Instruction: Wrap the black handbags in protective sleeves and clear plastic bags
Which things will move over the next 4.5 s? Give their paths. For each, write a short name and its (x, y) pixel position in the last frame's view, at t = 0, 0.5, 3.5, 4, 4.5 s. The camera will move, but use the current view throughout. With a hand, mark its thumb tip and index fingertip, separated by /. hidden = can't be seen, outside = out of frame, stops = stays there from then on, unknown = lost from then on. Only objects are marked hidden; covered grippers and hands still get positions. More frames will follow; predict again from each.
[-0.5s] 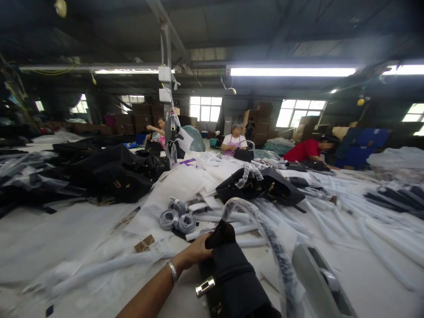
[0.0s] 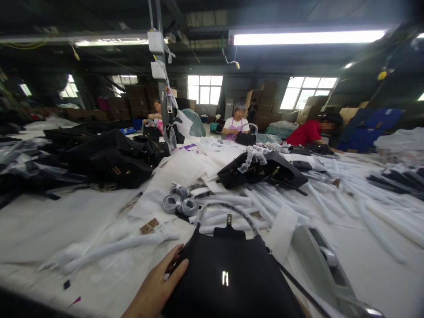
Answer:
black handbag with wrapped handle: (229, 276) (232, 292) (224, 271) stops
thin white protective sheet: hidden hidden (211, 225) (212, 226) (219, 222)
left hand: (184, 259)/(183, 246) outside/(233, 304) unknown

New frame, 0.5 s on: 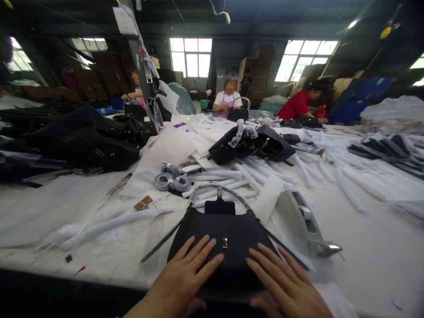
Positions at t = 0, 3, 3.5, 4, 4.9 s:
black handbag with wrapped handle: (222, 247) (215, 233) stops
thin white protective sheet: hidden (203, 198) (205, 198) (208, 192) (237, 218)

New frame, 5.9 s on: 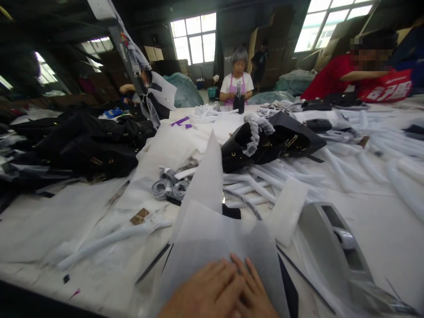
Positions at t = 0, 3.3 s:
right hand: (225, 305)/(216, 280) (222, 283)/(216, 269)

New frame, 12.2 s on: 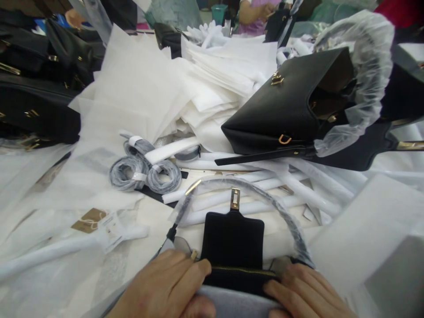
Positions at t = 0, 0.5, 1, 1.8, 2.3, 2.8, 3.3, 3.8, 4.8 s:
black handbag with wrapped handle: (233, 287) (231, 284) (229, 278) (227, 276) (230, 313) (230, 313) (233, 299) outside outside
thin white protective sheet: (233, 304) (229, 295) (229, 290) (232, 294) outside outside outside stops
left hand: (217, 306)/(209, 271) (201, 286)/(197, 271) (196, 264)/(194, 269) (211, 303)/(229, 279) outside/(231, 285) outside/(236, 308) outside/(235, 310) outside outside

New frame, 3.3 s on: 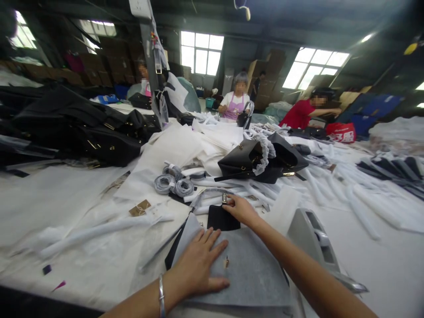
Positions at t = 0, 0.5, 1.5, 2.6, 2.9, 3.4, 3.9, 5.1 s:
white rectangular foam pad: (284, 208) (284, 208) (284, 208) (284, 208) (284, 208) (296, 196) (216, 257) (227, 269)
left hand: (228, 288)/(228, 243) (227, 287)/(228, 248) (223, 284)/(229, 279) (226, 290)/(234, 280) (231, 288)/(233, 279) (228, 286)/(231, 278) (227, 293)/(232, 277) (227, 306)/(237, 277)
right hand: (225, 205)/(226, 196) (238, 260)/(222, 253) (229, 266)/(223, 263) (238, 283)/(228, 266) (287, 230)/(290, 221) (300, 218)/(304, 204) (248, 285)/(229, 273) (247, 244)/(239, 239)

